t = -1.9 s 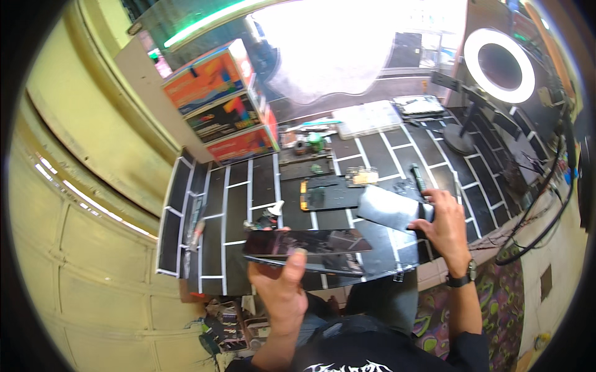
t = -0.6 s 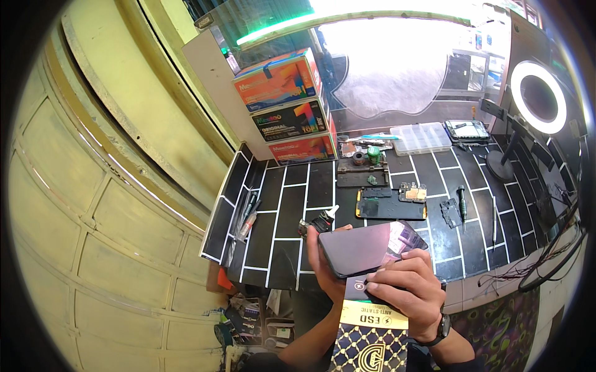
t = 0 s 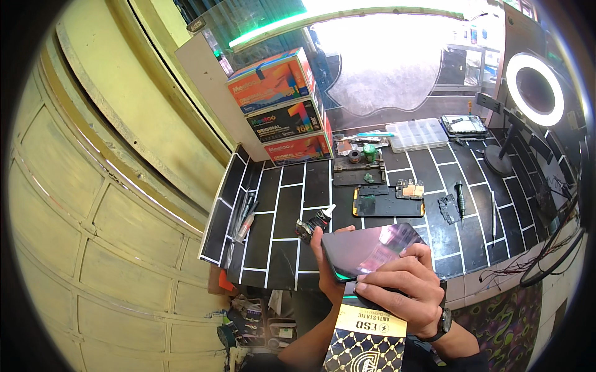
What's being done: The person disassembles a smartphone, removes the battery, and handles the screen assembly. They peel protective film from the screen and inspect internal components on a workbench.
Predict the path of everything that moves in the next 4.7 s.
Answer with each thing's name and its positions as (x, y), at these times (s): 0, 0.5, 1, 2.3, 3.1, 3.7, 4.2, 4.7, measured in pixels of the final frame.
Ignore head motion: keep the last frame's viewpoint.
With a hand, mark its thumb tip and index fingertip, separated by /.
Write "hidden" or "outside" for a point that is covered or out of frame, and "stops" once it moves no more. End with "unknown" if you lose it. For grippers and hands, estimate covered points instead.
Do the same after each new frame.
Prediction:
green-backed phone screen with orange flex cable: (369, 249) (369, 253) (367, 251) (365, 247) (342, 223) (360, 245) (349, 263) (372, 262)
black phone frame with silver plate: hidden hidden hidden (390, 258) (349, 242) (363, 283) (348, 312) (370, 304)
black and gold ESD sheet: (369, 333) (362, 337) (361, 340) (359, 340) (494, 181) (473, 200) stops
left hand: (344, 231)/(323, 223) (325, 237)/(332, 226) (315, 244)/(339, 233) (311, 257)/(318, 237) (340, 230)/(303, 207) (306, 230)/(351, 214) (297, 236)/(363, 226) (314, 239)/(371, 234)
right hand: (366, 302)/(360, 285) (365, 306)/(355, 293) (364, 307)/(355, 294) (360, 306)/(360, 288) (479, 214)/(492, 195) (478, 213)/(498, 194) (409, 259)/(414, 210) (385, 257)/(367, 228)

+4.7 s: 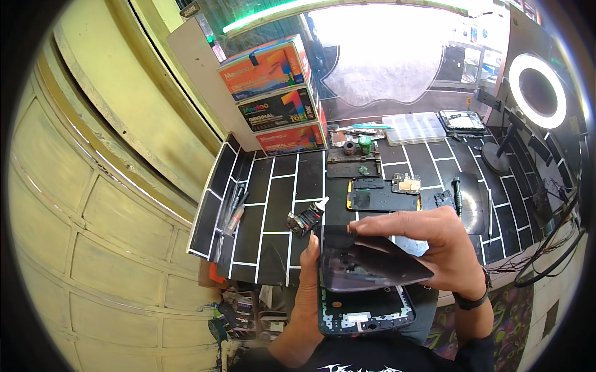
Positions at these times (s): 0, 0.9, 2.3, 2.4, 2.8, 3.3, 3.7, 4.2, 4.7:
green-backed phone screen with orange flex cable: (368, 260) (380, 223) (380, 183) (379, 181) (379, 174) (379, 171) (377, 167) (374, 170) (370, 179)
left hand: (306, 235)/(366, 230) (293, 241)/(371, 239) (289, 254)/(379, 245) (288, 255)/(379, 246) (290, 259)/(382, 250) (292, 261)/(383, 251) (290, 263)/(386, 249) (287, 261)/(389, 248) (285, 262)/(391, 249)
right hand: (383, 256)/(364, 225) (382, 238)/(373, 217) (388, 208)/(379, 185) (388, 207)/(380, 183) (390, 200)/(380, 172) (390, 193)/(378, 161) (389, 179)/(381, 144) (387, 165)/(380, 141) (381, 163)/(376, 150)

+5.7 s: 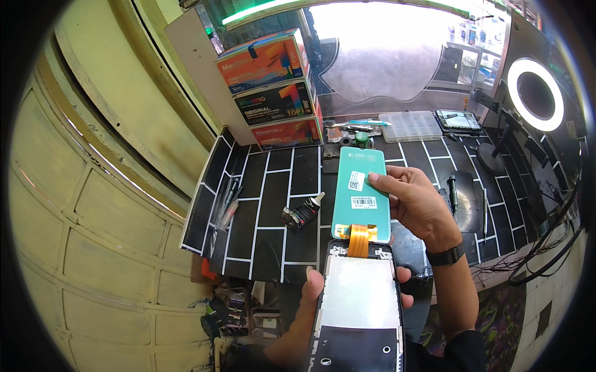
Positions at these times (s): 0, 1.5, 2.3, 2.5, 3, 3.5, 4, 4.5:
green-backed phone screen with orange flex cable: (362, 193) (367, 200) (382, 194) (378, 194) (383, 202) (381, 207) (374, 217) (370, 226)
black phone frame with silver plate: (359, 310) (355, 325) (360, 326) (356, 325) (356, 326) (351, 326) (346, 329) (346, 328)
left hand: (272, 264)/(380, 251) (300, 311)/(369, 261) (311, 299)/(374, 257) (299, 301)/(369, 267) (293, 298)/(379, 289) (283, 293)/(381, 295) (264, 302)/(382, 271) (267, 304)/(385, 272)
right hand: (373, 176)/(364, 178) (390, 194)/(389, 169) (368, 277)/(357, 270) (376, 264)/(350, 267) (382, 224)/(391, 184) (381, 217)/(393, 179) (377, 214)/(378, 189) (377, 219)/(366, 217)

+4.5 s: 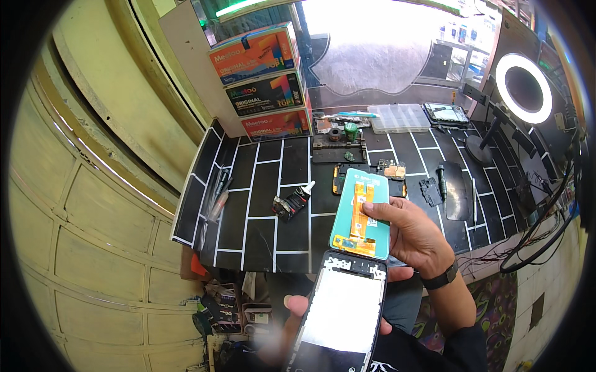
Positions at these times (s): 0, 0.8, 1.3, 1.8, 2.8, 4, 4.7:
green-backed phone screen with orange flex cable: (362, 212) (366, 209) (370, 205) (371, 203) (374, 196) stops
black phone frame with silver plate: (343, 314) (351, 314) (355, 312) (357, 312) (355, 311) (331, 310) (324, 309)
left hand: (262, 292)/(378, 257) (269, 301)/(371, 258) (282, 299)/(374, 263) (283, 299)/(376, 266) (284, 282)/(377, 258) (281, 258)/(373, 253) (284, 256)/(377, 260)
right hand: (369, 204)/(357, 204) (376, 203)/(362, 200) (380, 199)/(369, 193) (382, 198)/(372, 189) (381, 192)/(373, 183) stops

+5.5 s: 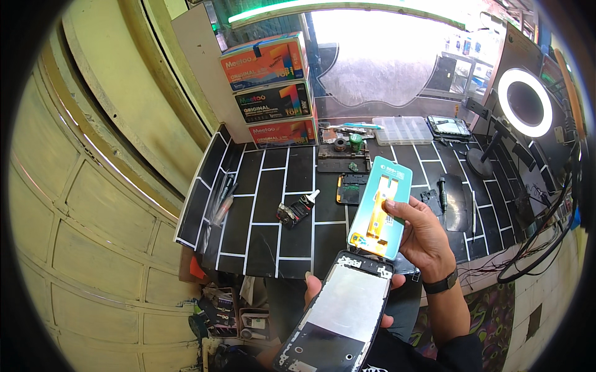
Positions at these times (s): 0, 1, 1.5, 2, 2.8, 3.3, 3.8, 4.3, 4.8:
green-backed phone screen with orange flex cable: (382, 206) (403, 195) (429, 200) (415, 217) (393, 240) (387, 261) (385, 257) (375, 257) (376, 258)
black phone frame with silver plate: (342, 312) (338, 317) (346, 244) (361, 238) (352, 243) (356, 247) stops
left hand: (291, 268)/(378, 258) (273, 276)/(359, 261) (346, 263)/(301, 212) (362, 264)/(326, 215) (347, 273)/(315, 227) (362, 298)/(345, 234) (344, 291)/(346, 252) (384, 327)/(368, 288) (382, 319)/(360, 284)
right hand: (391, 203)/(383, 194) (413, 190)/(406, 182) (436, 197)/(431, 189) (423, 217)/(415, 204) (394, 250)/(388, 232) (387, 272)/(381, 246) (393, 258)/(375, 239) (385, 255)/(357, 237) (385, 253)/(362, 244)

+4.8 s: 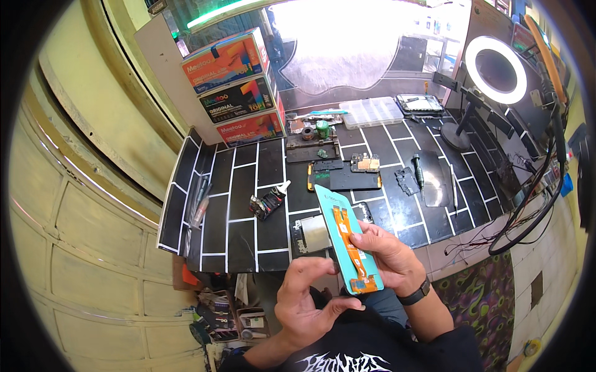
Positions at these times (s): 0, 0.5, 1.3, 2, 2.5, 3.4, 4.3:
green-backed phone screen with orange flex cable: (349, 242) (348, 245) (344, 247) (341, 225) (306, 218) (300, 230) (296, 235)
left hand: (363, 304)/(333, 269) (348, 281)/(313, 255) (341, 278)/(311, 257) (341, 262)/(329, 227) (324, 245)/(303, 219) (319, 248)/(299, 223) (320, 259)/(290, 229)
right hand: (358, 236)/(334, 229) (354, 237)/(338, 235) (348, 239)/(334, 237) (335, 232)/(335, 205) (358, 248)/(355, 241) (362, 247)/(361, 249) (367, 271)/(367, 260)

